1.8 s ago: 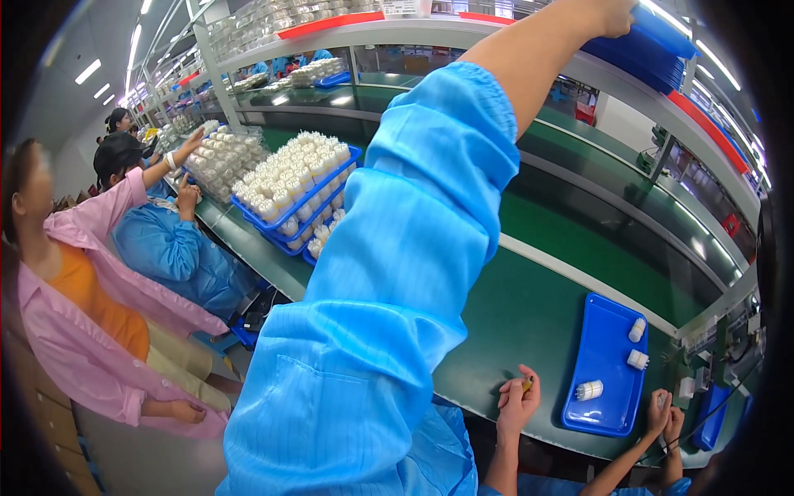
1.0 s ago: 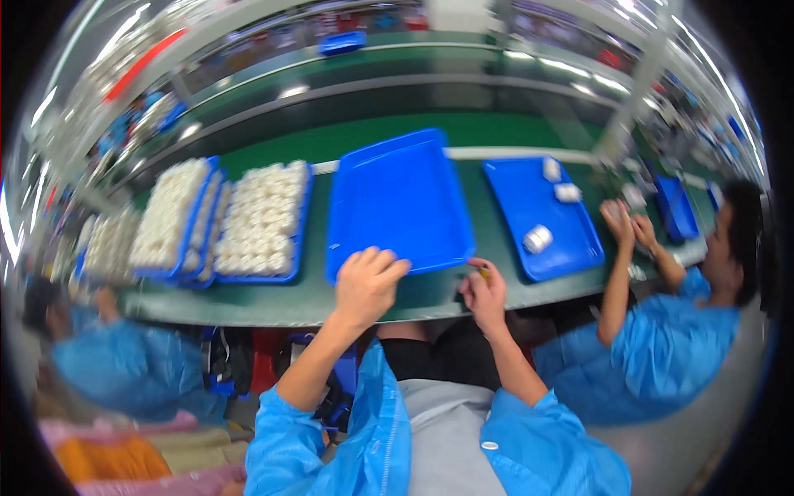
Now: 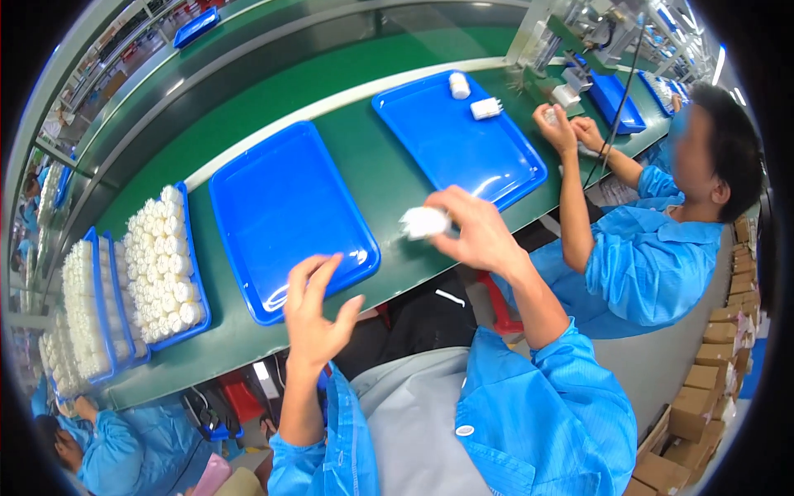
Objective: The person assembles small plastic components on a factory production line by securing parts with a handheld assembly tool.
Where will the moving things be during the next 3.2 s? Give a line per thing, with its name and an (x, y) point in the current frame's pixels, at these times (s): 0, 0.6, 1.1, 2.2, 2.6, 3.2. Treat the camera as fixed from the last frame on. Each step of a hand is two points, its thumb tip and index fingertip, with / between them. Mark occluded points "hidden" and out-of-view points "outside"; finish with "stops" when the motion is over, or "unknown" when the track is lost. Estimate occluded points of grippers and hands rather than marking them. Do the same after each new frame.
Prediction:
yellow-handled hand tool: hidden (424, 216) (415, 228) (413, 228) (412, 228) hidden
banded bundle of white plastic parts: (426, 223) (359, 281) (348, 290) (384, 310) (374, 295) (360, 298)
left hand: (358, 298)/(340, 260) (381, 292)/(364, 268) (357, 310)/(366, 273) (387, 320)/(403, 291) (381, 307)/(374, 267) (379, 304)/(359, 271)
right hand: (439, 232)/(433, 205) (412, 219)/(395, 226) (402, 226)/(387, 234) unknown

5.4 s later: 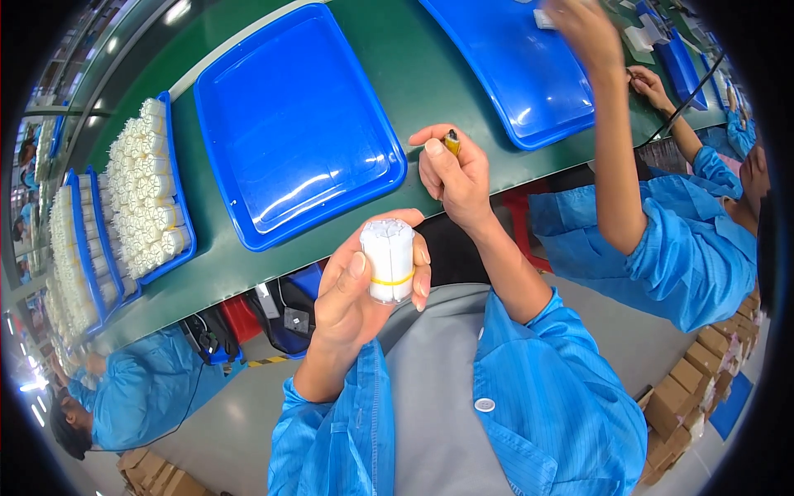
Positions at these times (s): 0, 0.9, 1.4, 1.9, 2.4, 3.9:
yellow-handled hand tool: (452, 143) (498, 172) (539, 225) (524, 226) hidden hidden
banded bundle of white plastic parts: (388, 259) (386, 272) (395, 281) (401, 279) stops
left hand: (349, 257)/(413, 210) (397, 299)/(408, 226) (434, 292)/(415, 255) (430, 284)/(417, 255) (425, 276)/(413, 248) (431, 278)/(418, 251)
right hand: (432, 139)/(413, 142) (458, 161)/(433, 189) (564, 178)/(522, 261) (544, 184)/(513, 265) (505, 194)/(481, 263) (532, 193)/(493, 264)

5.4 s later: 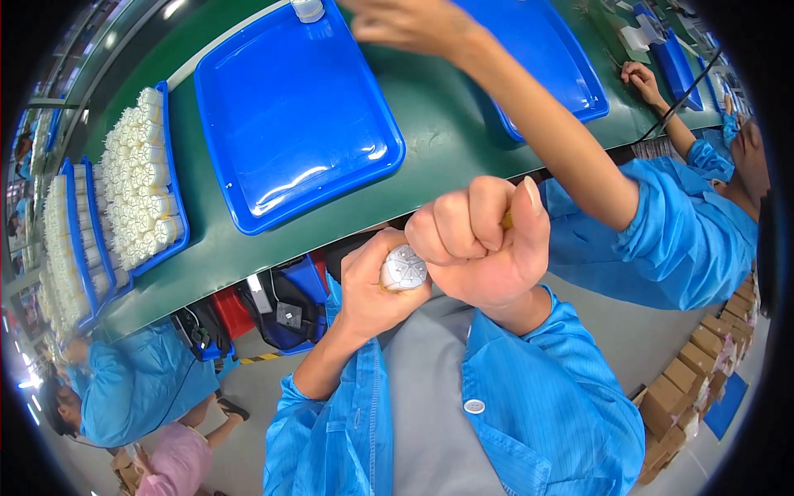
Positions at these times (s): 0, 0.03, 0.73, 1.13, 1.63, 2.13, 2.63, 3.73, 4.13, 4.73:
yellow-handled hand tool: (507, 221) (508, 222) (455, 176) (437, 162) (435, 167) (441, 170) stops
banded bundle of white plastic parts: (404, 268) (405, 269) (264, 140) (238, 51) (239, 45) (239, 38) (241, 27) (241, 27) (241, 27) (247, 20)
banded bundle of white plastic parts: hidden hidden (303, 3) (303, 3) (303, 2) outside (389, 126) (416, 170) (206, 78) (209, 63)
left hand: (426, 271)/(415, 243) (426, 271)/(415, 244) (279, 142)/(260, 118) (247, 50)/(230, 40) (301, 14)/outside (269, 9)/(280, 1) (338, 134)/(403, 112) (377, 196)/(442, 170) (221, 78)/(203, 69) (255, 30)/outside
right hand: (536, 179)/(501, 245) (534, 181)/(500, 247) (438, 164)/(452, 201) (412, 156)/(436, 180) (411, 160)/(424, 180) (413, 165)/(430, 184) (414, 164)/(427, 182) (413, 164)/(429, 184) (417, 163)/(437, 182) (418, 164)/(438, 183)

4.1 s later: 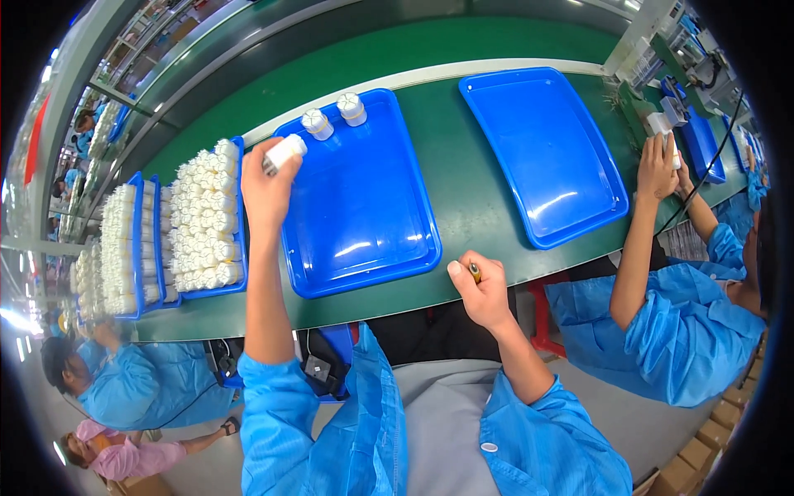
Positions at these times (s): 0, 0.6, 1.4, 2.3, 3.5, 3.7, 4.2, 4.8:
banded bundle of white plastic parts: (284, 154) (289, 144) (295, 132) stops
banded bundle of white plastic parts: (351, 109) (351, 109) (431, 246) (444, 289) (440, 301) (444, 298) (348, 135) (344, 113)
left hand: (298, 158)/(282, 143) (330, 118)/(318, 81) (408, 253)/(430, 221) (410, 279)/(469, 264) (450, 326)/(435, 271) (454, 326)/(434, 270) (352, 143)/(344, 119) (365, 115)/(347, 86)

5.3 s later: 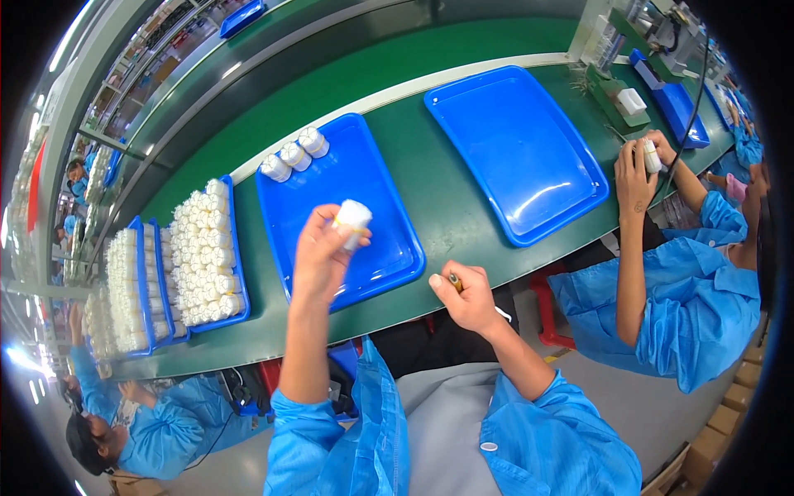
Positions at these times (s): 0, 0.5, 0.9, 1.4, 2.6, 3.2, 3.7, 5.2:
banded bundle of white plastic parts: (350, 223) (365, 289) (364, 303) (360, 306) (266, 191) (263, 195) (326, 262) (340, 309)
left hand: (346, 226)/(343, 209) (356, 294)/(382, 255) (350, 298)/(398, 269) (344, 300)/(404, 273) (280, 190)/(262, 182) (278, 192)/(258, 184) (321, 258)/(331, 219) (372, 304)/(366, 261)

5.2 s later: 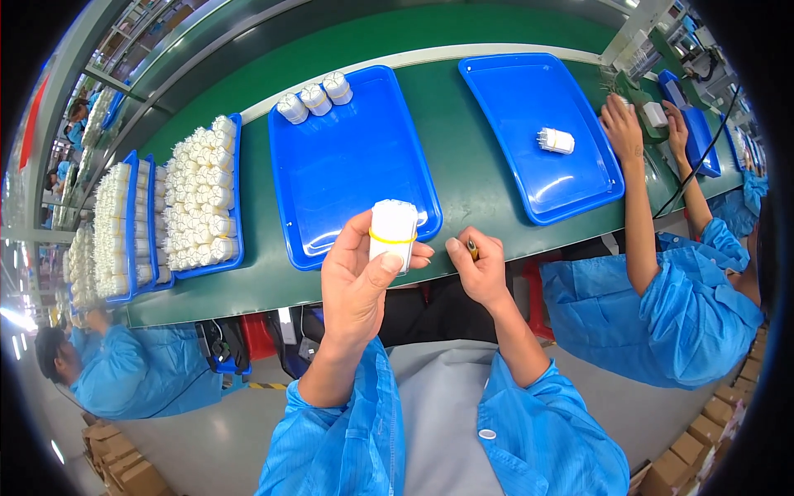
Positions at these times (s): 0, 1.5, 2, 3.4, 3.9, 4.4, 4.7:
banded bundle of white plastic parts: (392, 236) (410, 264) (417, 275) (385, 299) (380, 277) (373, 278) (374, 273)
left hand: (396, 253)/(390, 208) (414, 277)/(412, 238) (406, 277)/(423, 253) (421, 307)/(364, 297) (362, 300)/(385, 225) (335, 286)/(391, 221) (336, 268)/(383, 221)

